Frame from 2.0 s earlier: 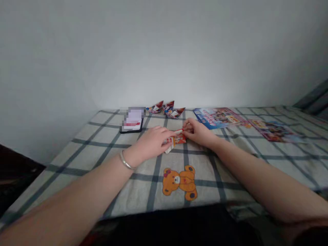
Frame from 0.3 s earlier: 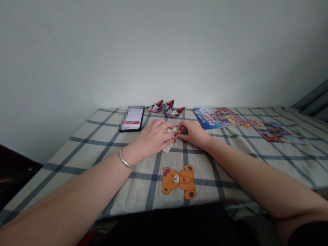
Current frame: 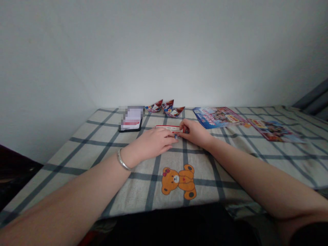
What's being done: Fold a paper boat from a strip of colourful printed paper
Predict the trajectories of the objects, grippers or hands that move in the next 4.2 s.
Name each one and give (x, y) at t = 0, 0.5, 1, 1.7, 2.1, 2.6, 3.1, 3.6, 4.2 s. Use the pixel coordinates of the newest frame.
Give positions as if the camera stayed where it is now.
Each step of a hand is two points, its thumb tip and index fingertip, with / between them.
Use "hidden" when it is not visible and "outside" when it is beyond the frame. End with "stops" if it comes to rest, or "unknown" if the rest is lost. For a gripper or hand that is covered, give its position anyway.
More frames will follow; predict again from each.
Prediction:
right hand: (179, 134)/(180, 130) (181, 136)/(179, 134) (180, 136)/(180, 133) (183, 133)/(180, 130) (183, 133)/(180, 131) (179, 136)/(180, 128) (182, 134)/(181, 126) (182, 133)/(178, 128) (176, 136)/(173, 129)

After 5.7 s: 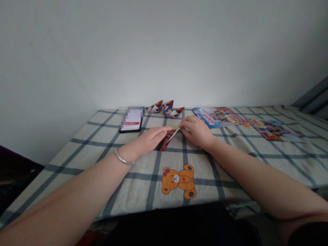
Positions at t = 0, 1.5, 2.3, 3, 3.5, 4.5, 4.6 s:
folded colourful printed paper: (170, 138) (171, 130) (171, 131) (171, 131) (173, 134) (172, 130) (172, 130)
left hand: (167, 131)/(176, 130) (161, 133)/(167, 131) (162, 137)/(173, 131) (161, 136)/(174, 131) (163, 138)/(176, 133) (162, 131)/(164, 131) (160, 130)/(163, 130)

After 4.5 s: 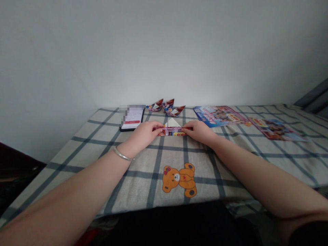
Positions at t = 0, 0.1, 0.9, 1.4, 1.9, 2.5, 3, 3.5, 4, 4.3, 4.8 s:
folded colourful printed paper: (172, 129) (172, 129) (174, 132) (172, 132) (177, 132) (179, 132) (181, 132) stops
left hand: (162, 129)/(164, 130) (161, 128)/(164, 128) (169, 142)/(177, 137) (169, 145)/(172, 137) (169, 146)/(176, 143) (172, 151)/(180, 146) (172, 150)/(179, 146) (172, 148)/(179, 145) (171, 145)/(176, 139) stops
right hand: (182, 130)/(181, 133) (181, 130)/(182, 133) (183, 134)/(182, 133) (185, 135)/(178, 138) (184, 141)/(180, 143) (182, 139)/(180, 141) (182, 139)/(180, 140) (179, 138)/(180, 138) (177, 135)/(178, 133) (178, 135)/(178, 133) (179, 137)/(178, 129)

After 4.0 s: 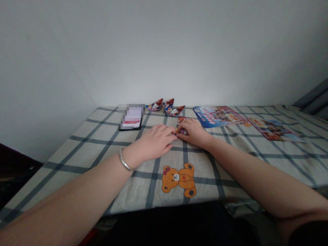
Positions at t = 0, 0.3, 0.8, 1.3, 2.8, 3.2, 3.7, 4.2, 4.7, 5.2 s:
folded colourful printed paper: (180, 128) (179, 129) (180, 129) (179, 129) (176, 129) (175, 129) (179, 125) (180, 124) (176, 134) (175, 133)
left hand: (171, 145)/(175, 139) (169, 143)/(174, 143) (170, 144)/(175, 141) (168, 141)/(175, 141) (171, 138)/(171, 127) (172, 140)/(172, 127) (170, 136)/(178, 124) (165, 130)/(166, 129) (167, 138)/(171, 134) (173, 148)/(177, 146)
right hand: (177, 135)/(178, 133) (177, 135)/(178, 133) (178, 137)/(177, 129) (184, 134)/(178, 129) (180, 133)/(180, 124) (180, 134)/(178, 124) (180, 128)/(177, 123) (185, 121)/(184, 121) (183, 136)/(179, 139) (181, 141)/(178, 143)

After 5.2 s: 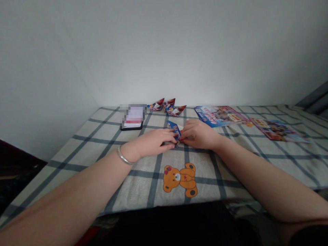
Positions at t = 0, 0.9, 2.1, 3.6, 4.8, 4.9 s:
left hand: (175, 147)/(178, 145) (172, 151)/(179, 148) (173, 151)/(181, 145) (173, 150)/(180, 146) (173, 143)/(181, 132) (173, 140)/(178, 128)
right hand: (182, 141)/(179, 143) (183, 141)/(183, 143) (181, 138)/(181, 136) (180, 141)/(182, 137) (183, 132)/(177, 122) (181, 135)/(177, 122)

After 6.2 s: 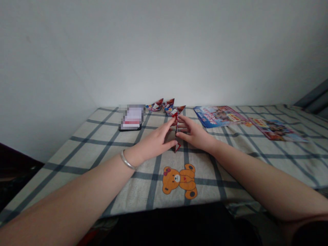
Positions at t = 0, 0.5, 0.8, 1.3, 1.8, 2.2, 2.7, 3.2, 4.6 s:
folded colourful printed paper: (176, 133) (176, 133) (175, 133) (175, 134) (177, 140) (177, 142) (177, 141) (174, 136) (175, 135)
left hand: (176, 142)/(176, 119) (176, 142)/(169, 111) (173, 139)/(174, 117) (170, 135)/(175, 120) (167, 140)/(178, 131) (168, 142)/(180, 139) (167, 143)/(179, 142) (163, 137)/(175, 137) (176, 139)/(174, 131)
right hand: (176, 135)/(174, 115) (176, 136)/(173, 117) (177, 136)/(171, 117) (180, 135)/(171, 123) (184, 136)/(174, 133) (186, 138)/(175, 136) (186, 137)/(176, 139) (184, 134)/(174, 135) (180, 135)/(178, 133)

